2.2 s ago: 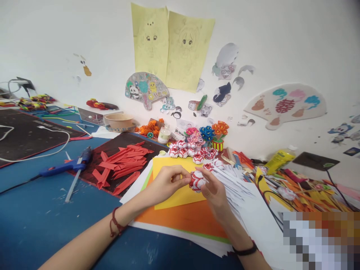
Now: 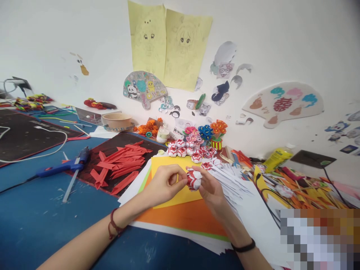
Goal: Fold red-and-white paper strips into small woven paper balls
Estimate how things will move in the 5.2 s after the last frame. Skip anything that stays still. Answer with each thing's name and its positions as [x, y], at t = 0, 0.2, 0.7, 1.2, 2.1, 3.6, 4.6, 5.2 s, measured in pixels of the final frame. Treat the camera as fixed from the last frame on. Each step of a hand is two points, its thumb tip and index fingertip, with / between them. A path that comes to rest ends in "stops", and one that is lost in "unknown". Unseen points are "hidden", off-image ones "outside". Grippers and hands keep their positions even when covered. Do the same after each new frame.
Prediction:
left hand: [189, 179]/[187, 183] [187, 178]/[186, 183] [185, 178]/[184, 182] [190, 177]/[188, 182] [191, 179]/[188, 184] [192, 185]/[187, 188] stops
right hand: [200, 185]/[194, 168] [199, 186]/[194, 167] [196, 188]/[196, 168] [203, 187]/[197, 168] [202, 187]/[196, 168] [201, 191]/[193, 170] [201, 178]/[190, 171] [203, 177]/[189, 173]

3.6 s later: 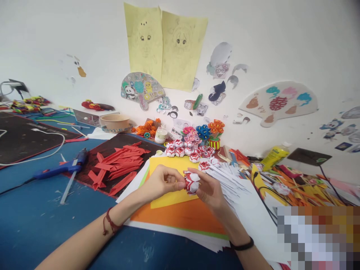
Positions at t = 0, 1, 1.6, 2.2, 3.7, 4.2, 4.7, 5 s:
left hand: [188, 184]/[184, 188] [187, 183]/[186, 189] [186, 184]/[184, 189] [182, 173]/[177, 179] [183, 182]/[183, 186] [181, 182]/[182, 187] [186, 180]/[188, 185] [185, 181]/[185, 185]
right hand: [197, 190]/[190, 170] [197, 177]/[187, 170] [199, 176]/[186, 172] [202, 181]/[192, 168] [196, 183]/[189, 169] stops

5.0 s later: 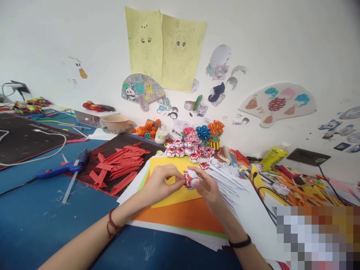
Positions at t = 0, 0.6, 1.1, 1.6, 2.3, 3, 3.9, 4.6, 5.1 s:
left hand: [185, 180]/[185, 185] [180, 180]/[181, 186] [185, 178]/[186, 184] [186, 178]/[186, 184] [188, 181]/[187, 185] [184, 182]/[184, 188] [194, 194]/[192, 167] [192, 191]/[189, 167] [174, 166]/[173, 170]
right hand: [196, 182]/[189, 169] [189, 187]/[189, 171] [197, 183]/[192, 168] [197, 184]/[191, 169] [197, 185]/[191, 169] [196, 181]/[187, 169] [202, 173]/[188, 169] [200, 179]/[187, 169] [202, 175]/[190, 167]

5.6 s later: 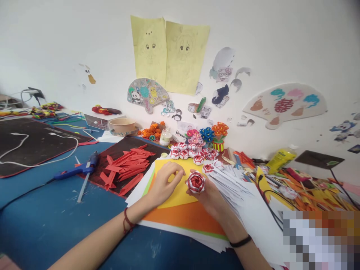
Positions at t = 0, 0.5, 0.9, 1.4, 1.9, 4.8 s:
red-and-white woven paper ball: [196, 182] [193, 184] [181, 170] [178, 168] [172, 156] [165, 148]
left hand: [183, 172]/[185, 176] [196, 195]/[193, 169] [183, 175]/[182, 159] [182, 173]/[176, 154] [173, 161]/[172, 150] [196, 196]/[195, 197]

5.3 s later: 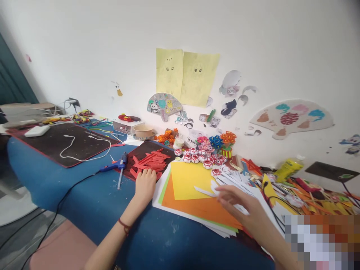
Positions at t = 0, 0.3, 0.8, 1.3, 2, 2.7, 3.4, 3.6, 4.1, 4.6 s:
white paper strip: [205, 192] [200, 186] [211, 185] [211, 185] [211, 185] [203, 166] [207, 173] [208, 172] [223, 167] [215, 171]
red paper strip: hidden hidden [208, 168] [208, 174] [216, 173] [206, 174] [205, 180] [207, 178] [222, 172] [213, 176]
left hand: [152, 176]/[154, 177] [160, 172]/[161, 175] [202, 171]/[204, 173] [203, 178]/[204, 175] [207, 187]/[205, 182] [202, 170]/[200, 172] [208, 176]/[208, 180] [203, 175]/[203, 178] [212, 191]/[216, 192] [163, 160]/[165, 163]
right hand: [215, 190]/[212, 185] [197, 182]/[195, 180] [207, 168]/[205, 175] [209, 171]/[206, 178] [220, 169]/[218, 177] [209, 171]/[207, 174] [206, 175]/[204, 175] [210, 172]/[208, 174] [227, 168]/[225, 175] [217, 170]/[215, 172]

